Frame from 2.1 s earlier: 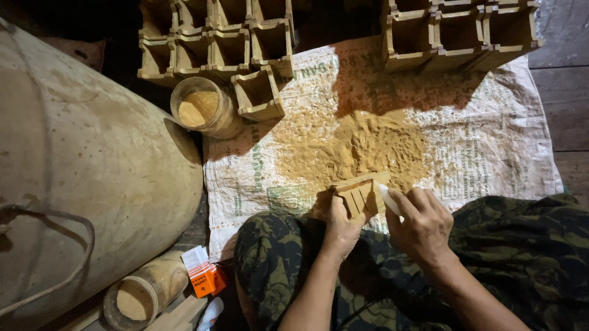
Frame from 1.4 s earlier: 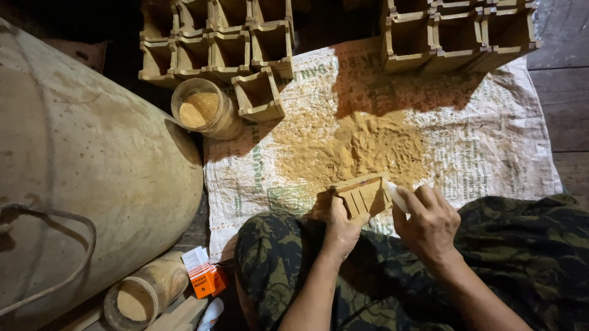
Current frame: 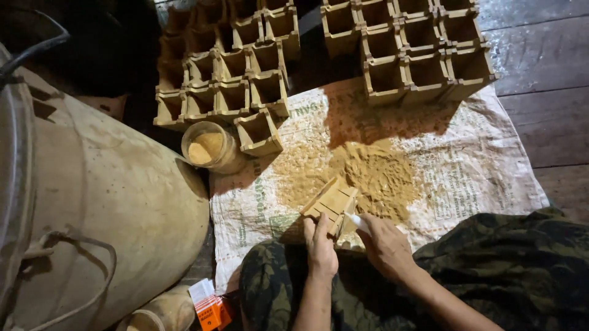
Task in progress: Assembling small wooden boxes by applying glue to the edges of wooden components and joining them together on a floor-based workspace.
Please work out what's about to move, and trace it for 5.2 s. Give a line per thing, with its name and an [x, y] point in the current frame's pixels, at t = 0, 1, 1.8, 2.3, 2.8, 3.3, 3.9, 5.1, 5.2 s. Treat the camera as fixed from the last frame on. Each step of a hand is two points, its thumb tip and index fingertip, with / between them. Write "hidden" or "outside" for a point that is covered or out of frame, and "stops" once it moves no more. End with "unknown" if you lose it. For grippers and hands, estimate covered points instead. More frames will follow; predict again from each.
small grooved wooden box: [330, 206] [310, 192] hidden hidden hidden [295, 200] [304, 191] [308, 181] [307, 183]
white glue bottle: [360, 223] hidden hidden hidden hidden [423, 195] stops
small open wooden box: [341, 29] [341, 29] [339, 11] [342, 10] [328, 23] [310, 25] [318, 24] [302, 56] [302, 56]
left hand: [323, 214]/[324, 209] [306, 205]/[307, 207] unknown
right hand: [361, 231]/[363, 218] [416, 194]/[445, 173] [344, 51]/[339, 28] [335, 42]/[335, 40] [314, 61]/[316, 59] [318, 51]/[319, 54] [350, 39]/[349, 34] [376, 190]/[374, 183] [381, 191]/[376, 184]

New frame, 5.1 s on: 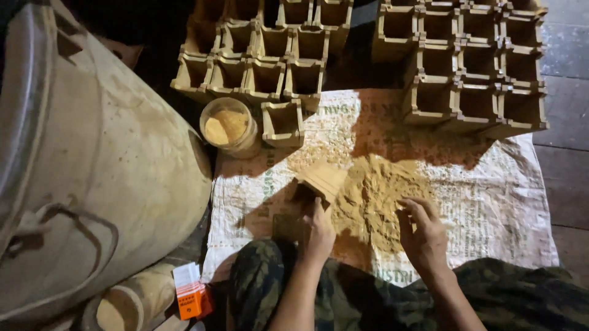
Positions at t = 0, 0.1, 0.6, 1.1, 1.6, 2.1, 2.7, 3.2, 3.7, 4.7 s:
small grooved wooden box: [321, 182] [321, 185] [344, 205] [345, 206] [352, 206] stops
left hand: [325, 223]/[323, 219] [331, 213]/[322, 199] [331, 206]/[333, 203] [330, 199]/[327, 194] [334, 203]/[330, 196] [333, 207]/[329, 199] [332, 209]/[329, 200] [334, 209]/[331, 200] [335, 204]/[335, 194] [332, 200]/[332, 192]
right hand: [399, 211]/[398, 203] [403, 212]/[400, 204] [385, 226]/[388, 223] [387, 223]/[389, 218] [382, 222]/[386, 214] [383, 221]/[383, 211] [378, 221]/[382, 212] [370, 229]/[383, 214] [370, 224]/[387, 201] [372, 229]/[388, 214]

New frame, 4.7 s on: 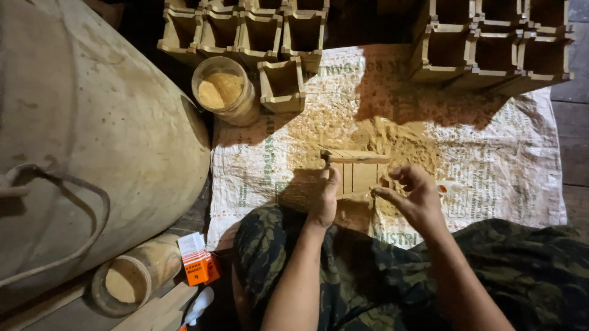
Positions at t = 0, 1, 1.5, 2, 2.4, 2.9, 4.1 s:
left hand: [334, 164]/[334, 157] [339, 160]/[340, 156] [343, 167]/[338, 158] [327, 158]/[337, 152] [330, 167]/[338, 156] [335, 166]/[342, 158] [319, 163]/[326, 157]
right hand: [376, 194]/[392, 178] [378, 191]/[400, 159] [399, 169]/[411, 157] [387, 199]/[390, 195] [363, 191]/[366, 190] [356, 195]/[382, 159] [392, 190]/[394, 189]

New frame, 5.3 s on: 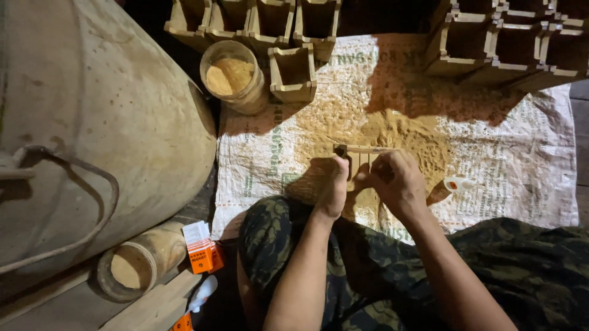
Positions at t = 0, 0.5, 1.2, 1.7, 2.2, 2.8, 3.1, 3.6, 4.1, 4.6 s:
left hand: [343, 150]/[355, 146] [329, 155]/[337, 147] [335, 157]/[348, 158] [337, 161]/[352, 155] [345, 159]/[355, 156] [321, 165]/[336, 154] [323, 160]/[337, 150] [332, 162]/[339, 152] [331, 159]/[339, 146] [329, 164]/[338, 152]
right hand: [363, 176]/[376, 169] [403, 182]/[404, 178] [380, 185]/[381, 186] [357, 178]/[367, 178] [366, 170]/[371, 167] [393, 174]/[399, 165] [398, 183]/[408, 161] [384, 180]/[401, 161] [376, 186]/[401, 156] [382, 183]/[406, 159]

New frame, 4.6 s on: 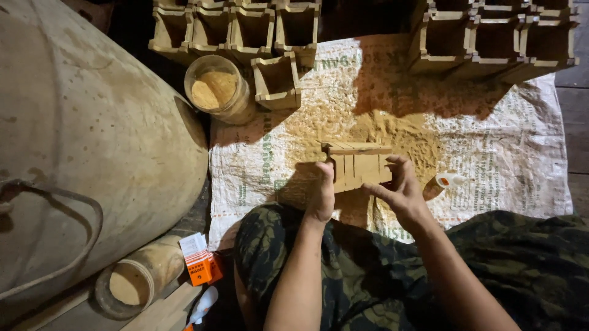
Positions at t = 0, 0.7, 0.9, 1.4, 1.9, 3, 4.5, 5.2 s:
left hand: [319, 168]/[328, 155] [327, 167]/[334, 153] [321, 165]/[330, 154] [321, 164]/[332, 154] [333, 169]/[347, 164] [334, 167]/[343, 152] [309, 174]/[323, 162] [325, 165]/[339, 151]
right hand: [371, 185]/[393, 159] [356, 191]/[393, 149] [383, 183]/[407, 157] [391, 202]/[391, 200] [357, 189]/[364, 184] [360, 182]/[377, 165] [399, 186]/[399, 185] [390, 182]/[399, 175]

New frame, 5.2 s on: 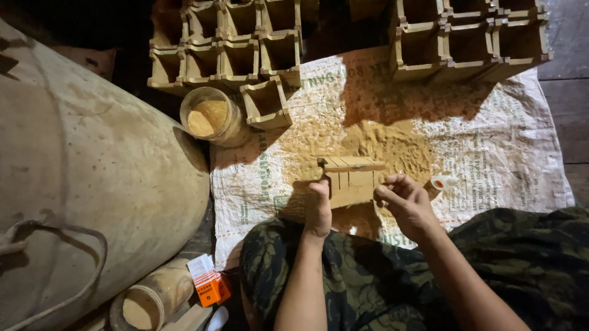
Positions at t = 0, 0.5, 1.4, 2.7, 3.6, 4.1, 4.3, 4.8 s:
left hand: [315, 178]/[330, 163] [312, 185]/[324, 171] [315, 166]/[324, 157] [311, 176]/[326, 164] [306, 186]/[320, 174] [307, 185]/[324, 173] [309, 186]/[327, 173] [313, 183]/[332, 173]
right hand: [380, 189]/[388, 181] [384, 194]/[392, 178] [382, 192]/[391, 178] [376, 199]/[391, 174] [362, 212]/[356, 200] [355, 210]/[349, 198] [356, 203]/[364, 164] [356, 202]/[358, 165]

